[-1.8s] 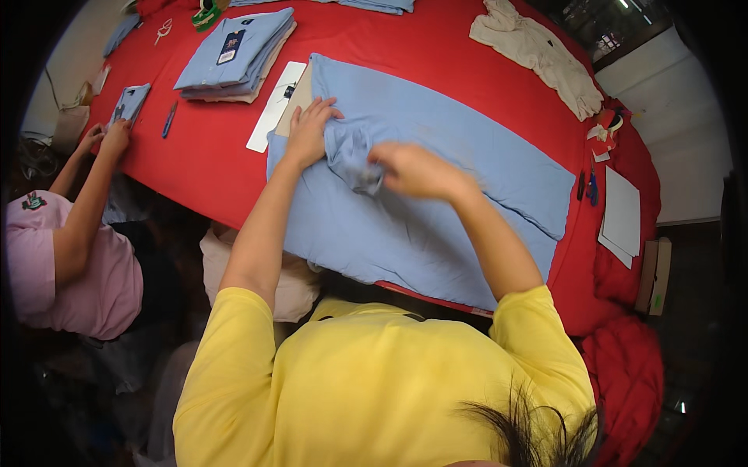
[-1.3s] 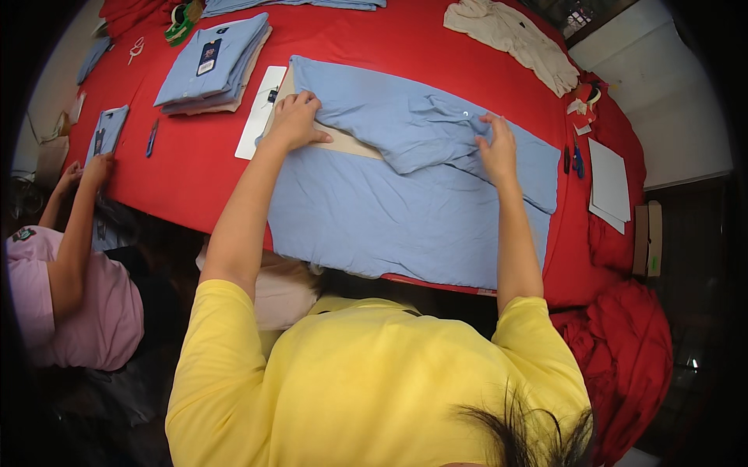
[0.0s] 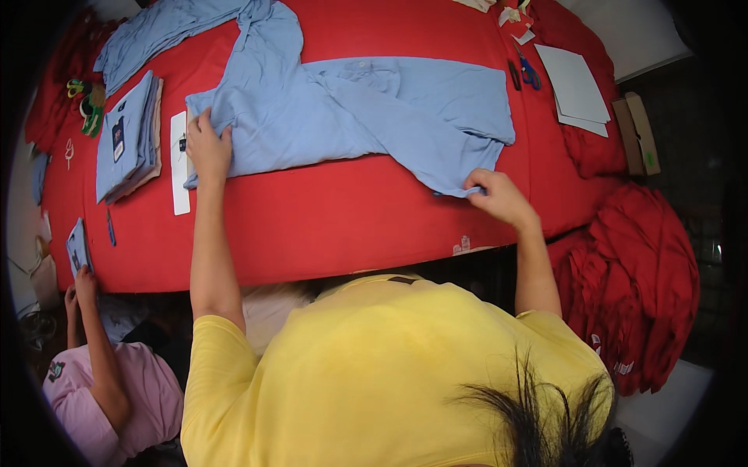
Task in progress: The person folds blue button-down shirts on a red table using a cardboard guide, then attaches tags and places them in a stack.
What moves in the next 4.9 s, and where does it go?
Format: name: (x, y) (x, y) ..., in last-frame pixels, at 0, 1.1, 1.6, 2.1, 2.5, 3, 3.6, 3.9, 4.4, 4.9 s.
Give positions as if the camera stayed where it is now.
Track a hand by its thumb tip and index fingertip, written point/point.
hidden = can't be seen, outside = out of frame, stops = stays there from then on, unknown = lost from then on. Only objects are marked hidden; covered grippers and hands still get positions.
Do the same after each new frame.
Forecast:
light blue button-down shirt: (345, 111) (349, 127) (350, 126) (349, 123) (341, 125) (338, 128) (359, 110) (353, 108) (328, 112) (302, 119)
left hand: (227, 127)/(209, 110) (353, 181)/(368, 170) (303, 157)/(305, 135) (331, 168)/(346, 149) (333, 176)/(338, 171) (332, 178)/(337, 171) (224, 113)/(211, 108) (205, 112)/(197, 112) (214, 116)/(205, 105) (220, 128)/(209, 100)
right hand: (474, 194)/(473, 186) (362, 149)/(363, 147) (481, 250)/(495, 255) (364, 141)/(358, 135) (360, 151)/(358, 145) (422, 191)/(428, 193) (506, 89)/(512, 84) (461, 103)/(469, 84) (427, 49)/(427, 33) outside

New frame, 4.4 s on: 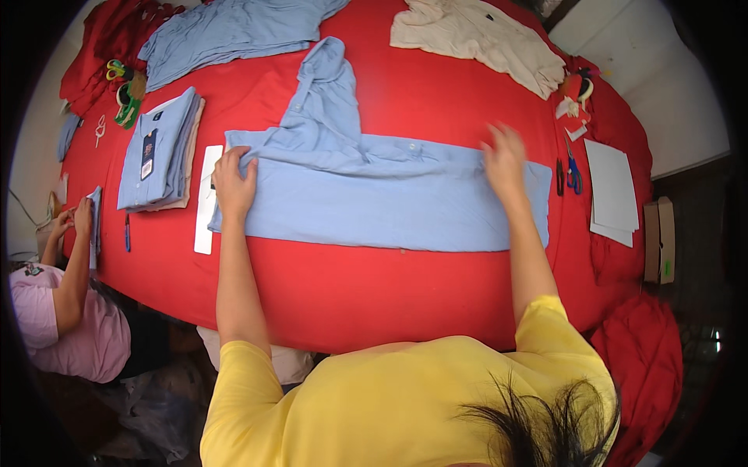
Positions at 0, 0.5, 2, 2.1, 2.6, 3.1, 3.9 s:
light blue button-down shirt: (368, 193) (341, 189) (340, 193) (353, 186) (363, 189) (348, 191) (326, 195)
left hand: (251, 163)/(244, 148) (256, 180)/(249, 147) (398, 195)/(397, 172) (386, 182)/(383, 170) (377, 189)/(362, 152) (428, 217)/(410, 178) (271, 190)/(260, 196)
right hand: (480, 143)/(484, 124) (356, 32)/(355, 27) (454, 205)/(462, 176) (394, 228)/(400, 196) (450, 190)/(452, 174) (454, 194)/(451, 189) (383, 214)/(391, 183)

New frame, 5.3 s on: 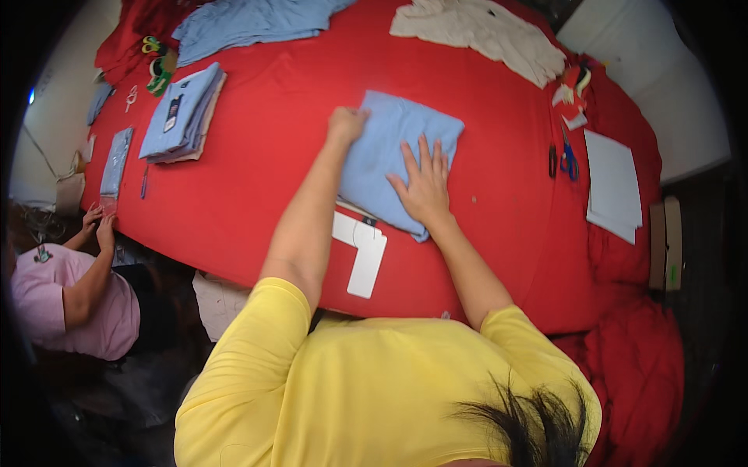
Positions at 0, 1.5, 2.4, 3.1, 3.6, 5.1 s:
light blue button-down shirt: (395, 158) (416, 185) (426, 153) (434, 198) (430, 194) (466, 221)
pair of hang tags: (362, 248) (432, 242) (457, 196) hidden hidden (439, 279)
left hand: (375, 109)/(366, 116) (332, 117)/(346, 65) (385, 169)/(390, 94) (373, 231)/(397, 224) (387, 173)/(381, 160) (359, 151)/(380, 138)
right hand: (398, 171)/(412, 142) (509, 147)/(493, 123) (486, 70)/(478, 61) (458, 198)/(469, 171) (438, 160)/(461, 138) (538, 249)/(544, 220)

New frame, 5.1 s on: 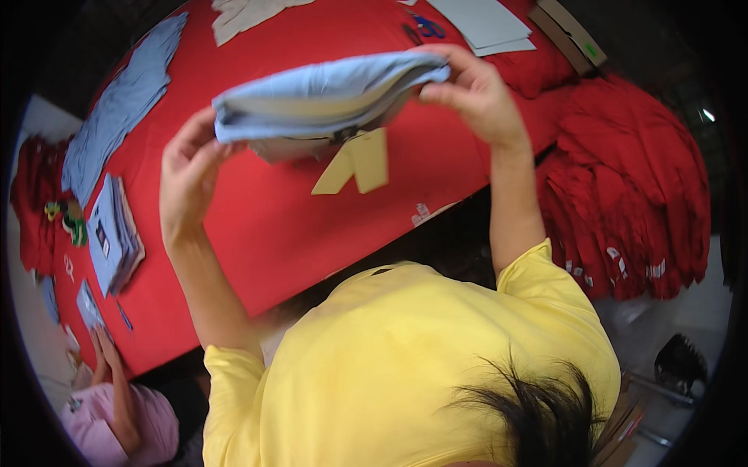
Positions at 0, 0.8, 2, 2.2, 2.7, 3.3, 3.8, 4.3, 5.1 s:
light blue button-down shirt: (333, 99) (316, 160) (309, 156) (309, 156) (309, 156) (319, 159) (250, 150) (75, 244) (107, 247)
pair of hang tags: (356, 161) (329, 147) (342, 145) (334, 152) (340, 154) (327, 168) (286, 176) (80, 276) (92, 261)
left hand: (224, 129)/(235, 110) (257, 114)/(248, 116) (334, 153)/(325, 141) (320, 157)/(324, 145) (326, 151)/(316, 138) (261, 117)/(256, 115) (208, 133)/(207, 118) (35, 254)/(28, 251) (151, 152)/(135, 151)
right hand: (420, 79)/(406, 58) (322, 114)/(334, 89) (332, 109)/(319, 109) (335, 116)/(323, 113) (328, 126)/(320, 119) (354, 87)/(353, 89) (304, 63)/(292, 55) (69, 200)/(61, 200) (153, 74)/(153, 77)

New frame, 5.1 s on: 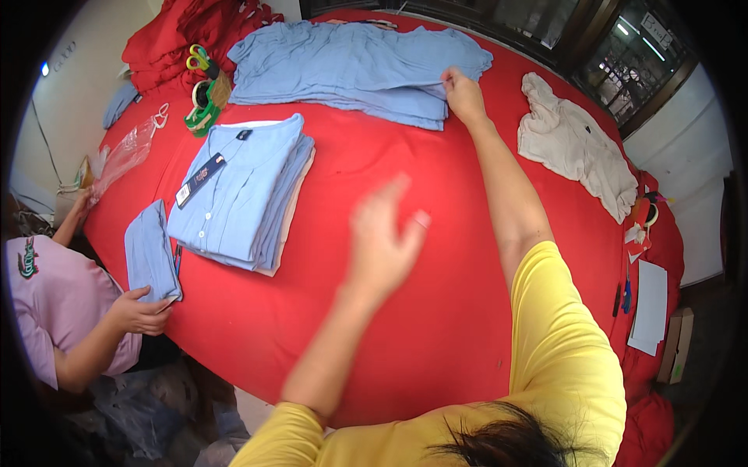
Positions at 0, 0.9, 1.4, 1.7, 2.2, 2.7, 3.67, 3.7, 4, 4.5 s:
light blue button-down shirt: (356, 61) (356, 61) (367, 60) (366, 62) (362, 63) (359, 66) (420, 120) (420, 122) (459, 158) (478, 379)
pile of unfolded blue shirts: (356, 76) (356, 76) (356, 76) (356, 76) (365, 79) (359, 77) (424, 138) (424, 140) stops
left hand: (417, 215)/(394, 180) (466, 261)/(462, 234) (464, 261)/(460, 235) unknown
right hand: (445, 89)/(441, 91) (423, 94)/(421, 94) (433, 98)/(431, 99) (432, 106)/(433, 105) (427, 109)/(428, 103) (431, 114)/(426, 107) (492, 217)/(496, 202) (495, 216)/(498, 203) (545, 244)/(544, 244) (528, 340)/(522, 327)

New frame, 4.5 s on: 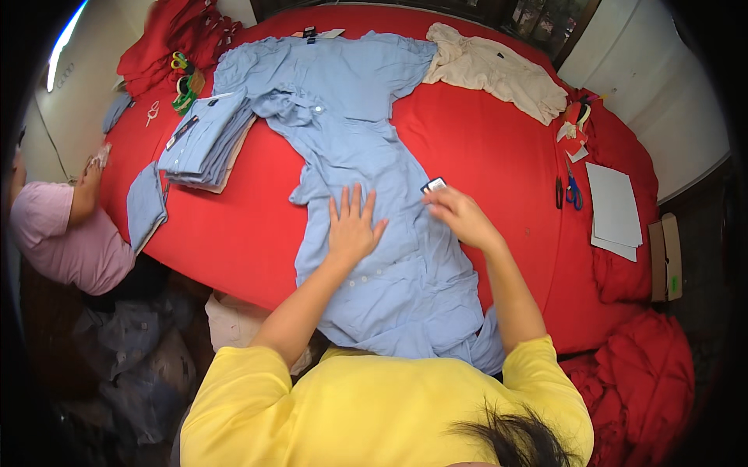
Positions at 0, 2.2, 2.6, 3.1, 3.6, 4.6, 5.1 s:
light blue button-down shirt: (380, 239) (379, 239) (393, 252) (393, 253) (407, 227) (402, 240) (394, 232)
left hand: (382, 221)/(370, 192) (304, 223)/(288, 198) (262, 276)/(247, 268) (274, 215)/(263, 193) (347, 130)/(328, 116) (262, 233)/(255, 215) (253, 235)/(247, 219)
right hand: (433, 208)/(427, 200) (487, 262)/(500, 241) (497, 322)/(509, 320) (507, 293)/(522, 274) (502, 149)/(518, 137) (504, 312)/(522, 295) (534, 292)/(542, 286)

